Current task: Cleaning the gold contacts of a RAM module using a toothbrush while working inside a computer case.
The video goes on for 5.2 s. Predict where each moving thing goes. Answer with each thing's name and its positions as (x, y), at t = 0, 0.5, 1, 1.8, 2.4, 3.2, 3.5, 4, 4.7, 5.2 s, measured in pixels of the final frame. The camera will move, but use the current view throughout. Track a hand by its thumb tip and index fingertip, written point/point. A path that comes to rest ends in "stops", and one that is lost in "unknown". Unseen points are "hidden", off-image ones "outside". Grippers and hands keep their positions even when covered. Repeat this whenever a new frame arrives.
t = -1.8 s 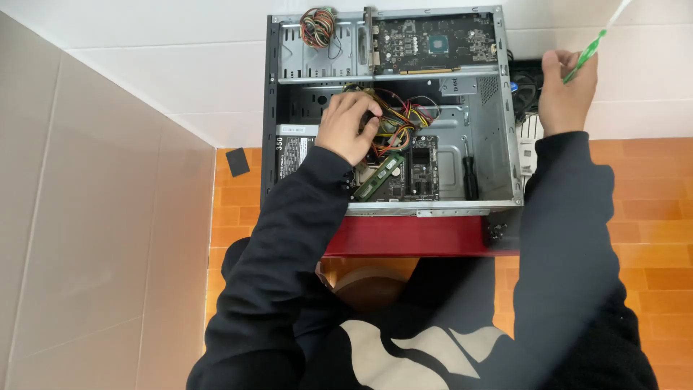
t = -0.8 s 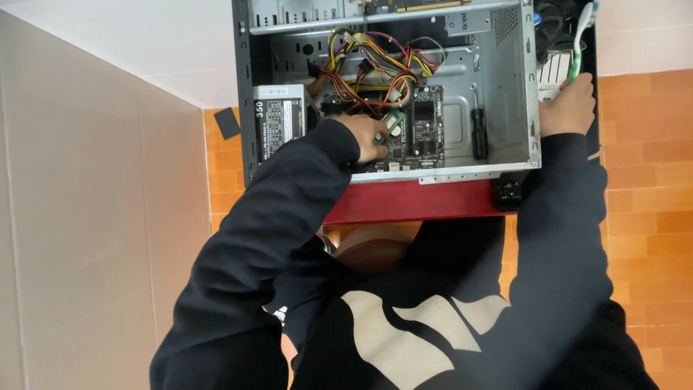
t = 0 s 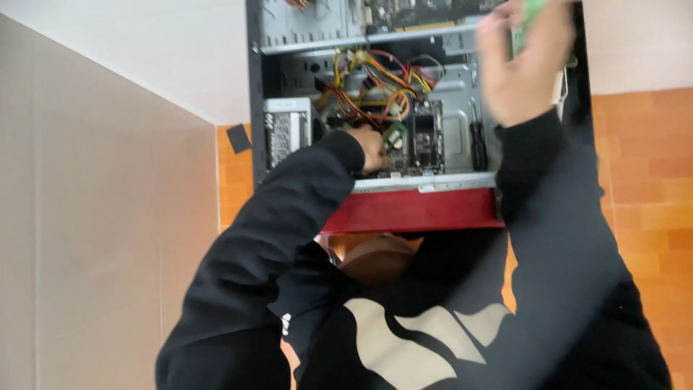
green and white toothbrush: (533, 9) (419, 60) (439, 53) (455, 41) (446, 48) (418, 69) (416, 70) stops
green RAM module: (388, 141) (387, 145) (392, 113) (386, 93) (388, 80) (364, 54) stops
left hand: (392, 162)/(377, 162) (390, 152)/(393, 156) (381, 106)/(386, 108) (376, 86)/(381, 83) (380, 96)/(380, 71) (360, 73)/(353, 46) (363, 70)/(355, 45) (361, 70)/(352, 47) (360, 74)/(353, 51) (363, 73)/(352, 54)
right hand: (498, 14)/(505, 25) (410, 89)/(435, 92) (417, 98)/(440, 93) (422, 85)/(450, 85) (429, 75)/(455, 89) (421, 79)/(428, 106) (419, 76)/(430, 108) (421, 78)/(430, 105) (417, 80)/(421, 105) (419, 77)/(421, 109)

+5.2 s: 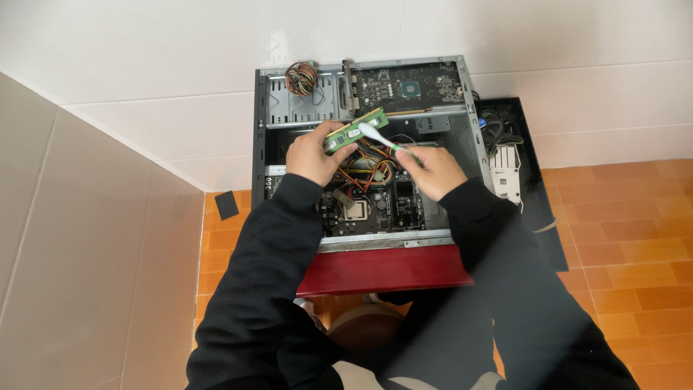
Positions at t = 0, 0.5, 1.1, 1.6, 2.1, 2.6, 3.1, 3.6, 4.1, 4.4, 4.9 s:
left hand: (352, 146)/(343, 132) (355, 147)/(342, 141) (347, 138)/(344, 131) (345, 134)/(353, 134) (344, 134)/(354, 131) (352, 141)/(347, 128) (350, 148)/(345, 126) stops
right hand: (399, 149)/(402, 175) (401, 149)/(408, 171) (398, 149)/(410, 174) (397, 151)/(393, 164) (402, 145)/(412, 171) (400, 144)/(409, 175) (393, 153)/(404, 173) (397, 149)/(402, 172) (400, 149)/(405, 170) (396, 149)/(410, 177) (398, 149)/(410, 174)

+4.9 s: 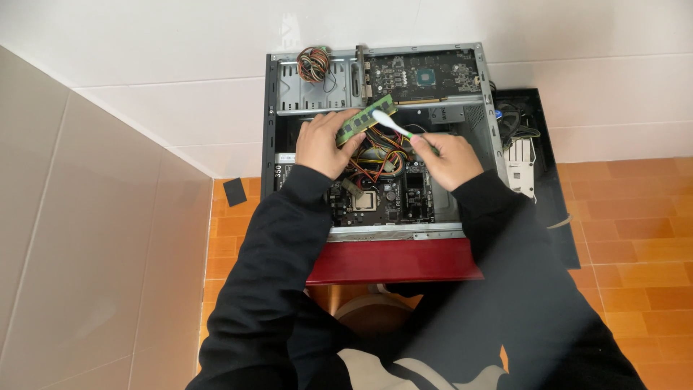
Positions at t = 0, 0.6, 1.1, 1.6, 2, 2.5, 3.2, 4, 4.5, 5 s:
left hand: (364, 137)/(357, 112) (364, 137)/(357, 112) (362, 137)/(356, 112) (362, 137)/(356, 113) (362, 137)/(355, 113) (363, 137)/(356, 113) (363, 136)/(358, 134) (363, 134)/(367, 124) stops

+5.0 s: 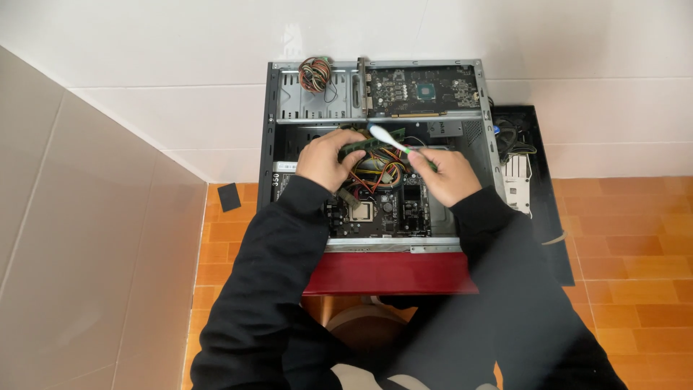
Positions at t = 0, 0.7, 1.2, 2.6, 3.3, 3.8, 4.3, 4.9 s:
green and white toothbrush: (405, 149) (413, 142) (426, 132) (412, 150) (439, 129) (426, 134) (410, 142) (407, 147)
green RAM module: (372, 142) (368, 139) (375, 143) (383, 171) (387, 155) (379, 145) (372, 136) (371, 136)
left hand: (362, 150)/(366, 140) (361, 145)/(357, 138) (367, 148)/(365, 141) (382, 165)/(388, 160) (381, 169)/(383, 149) (377, 156)/(371, 138) (363, 140)/(363, 145) (370, 144)/(354, 158)
right hand: (411, 154)/(417, 177) (418, 147)/(429, 175) (428, 140)/(434, 164) (405, 164)/(408, 170) (421, 146)/(420, 151) (417, 148)/(422, 159) (416, 148)/(417, 175) (412, 151)/(416, 179)

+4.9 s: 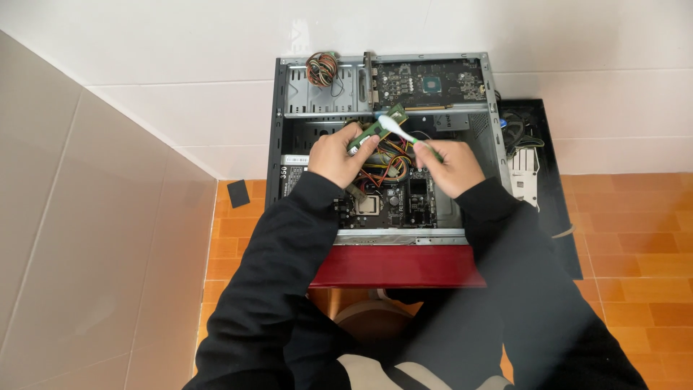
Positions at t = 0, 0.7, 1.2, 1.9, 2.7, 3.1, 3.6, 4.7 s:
left hand: (375, 137)/(360, 151) (370, 138)/(364, 138) (378, 148)/(365, 137) (376, 148)/(365, 138) (375, 149)/(366, 139) (375, 149)/(365, 138) (376, 148)/(365, 138) (367, 143)/(372, 129)

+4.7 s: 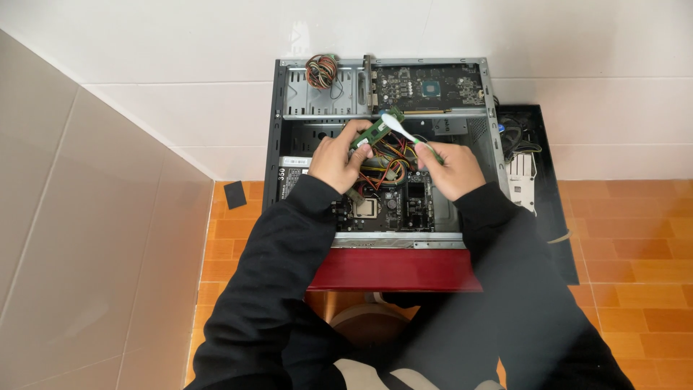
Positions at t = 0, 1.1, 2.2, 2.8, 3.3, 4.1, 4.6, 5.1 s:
green RAM module: (377, 130) (372, 146) (369, 148) (369, 150) (368, 151) (367, 158) stops
left hand: (366, 145)/(371, 131) (377, 147)/(372, 146) (374, 148)/(376, 139) (375, 150)/(378, 139) (375, 149)/(377, 140) (372, 149)/(374, 144) (374, 148)/(374, 146) (374, 149)/(371, 149)

